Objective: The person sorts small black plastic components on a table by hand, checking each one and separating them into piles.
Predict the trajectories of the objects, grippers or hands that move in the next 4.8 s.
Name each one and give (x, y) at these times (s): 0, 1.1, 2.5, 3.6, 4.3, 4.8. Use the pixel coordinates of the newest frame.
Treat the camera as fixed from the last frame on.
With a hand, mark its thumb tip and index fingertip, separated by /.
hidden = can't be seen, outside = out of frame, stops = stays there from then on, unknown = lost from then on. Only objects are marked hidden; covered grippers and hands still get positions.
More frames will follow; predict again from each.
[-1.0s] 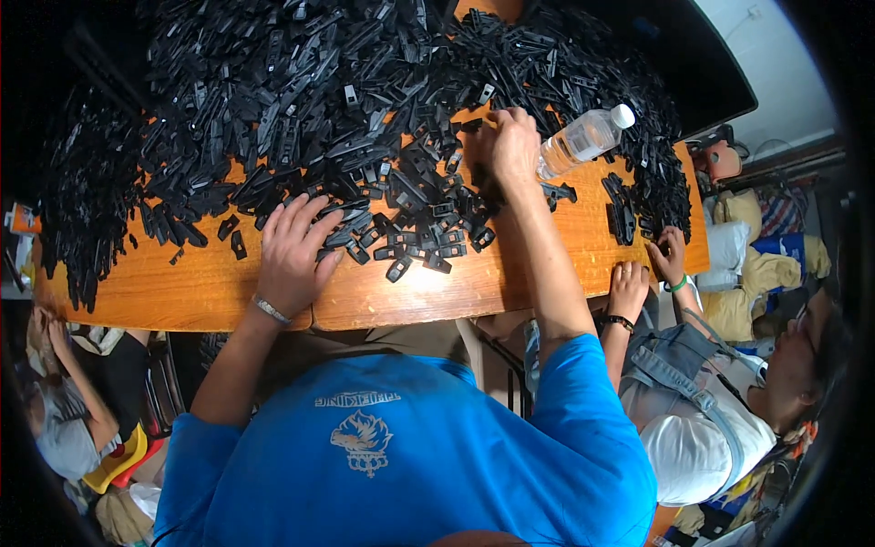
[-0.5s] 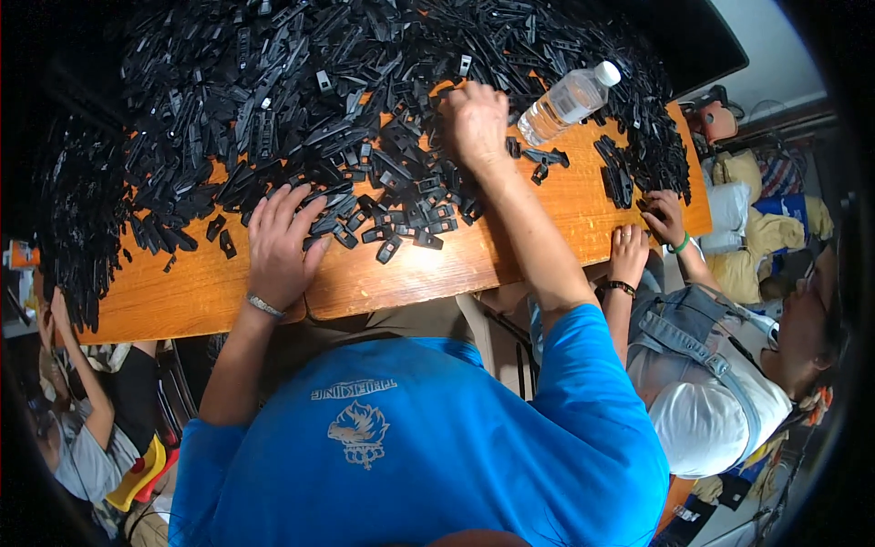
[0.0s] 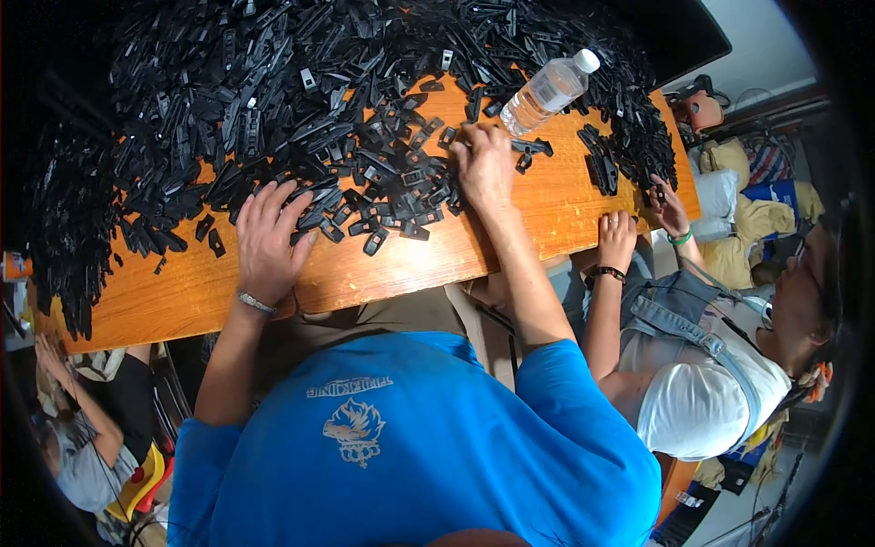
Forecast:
handful of small black plastic buckles: (453, 139) (460, 143) (371, 259) (324, 279) (288, 275) (288, 237)
left hand: (308, 234)/(306, 195) (307, 233)/(305, 195) (294, 255)/(295, 234) (311, 202)/(314, 189) (212, 274)/(216, 269) (209, 272)/(199, 262)
right hand: (458, 145)/(467, 129) (469, 141)/(470, 130) (378, 259)/(367, 246) (327, 280)/(315, 268) (287, 280)/(276, 266) (295, 241)/(286, 229)

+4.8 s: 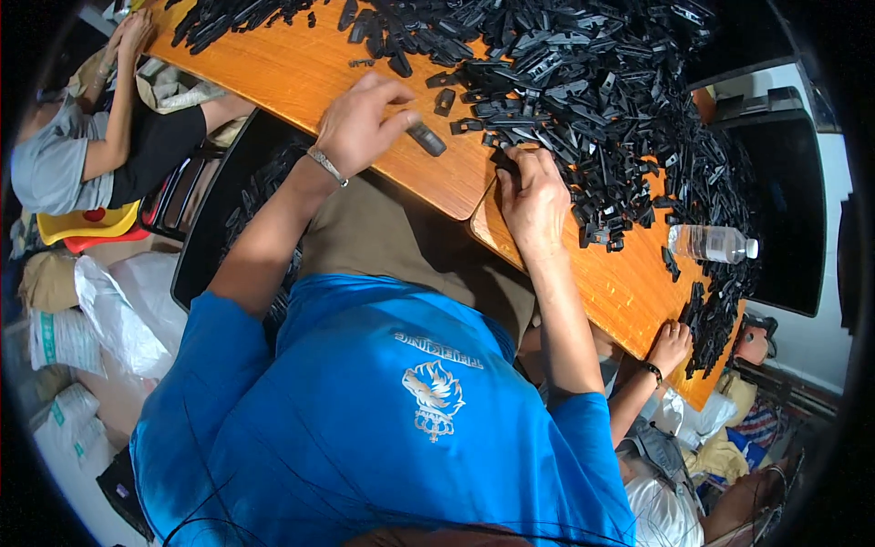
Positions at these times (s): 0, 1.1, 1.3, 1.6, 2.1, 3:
handful of small black plastic buckles: (505, 161) hidden hidden (463, 120) (454, 111) (441, 97)
left hand: (406, 114)/(405, 98) (411, 135)/(408, 122) (415, 135)/(408, 123) (420, 142)/(413, 129) (420, 139)/(414, 127) (358, 69)/(354, 55)
right hand: (505, 170)/(512, 155) (440, 137)/(441, 120) (436, 139)/(444, 122) (458, 131)/(468, 114) (446, 142)/(447, 124) (444, 107)/(445, 95)

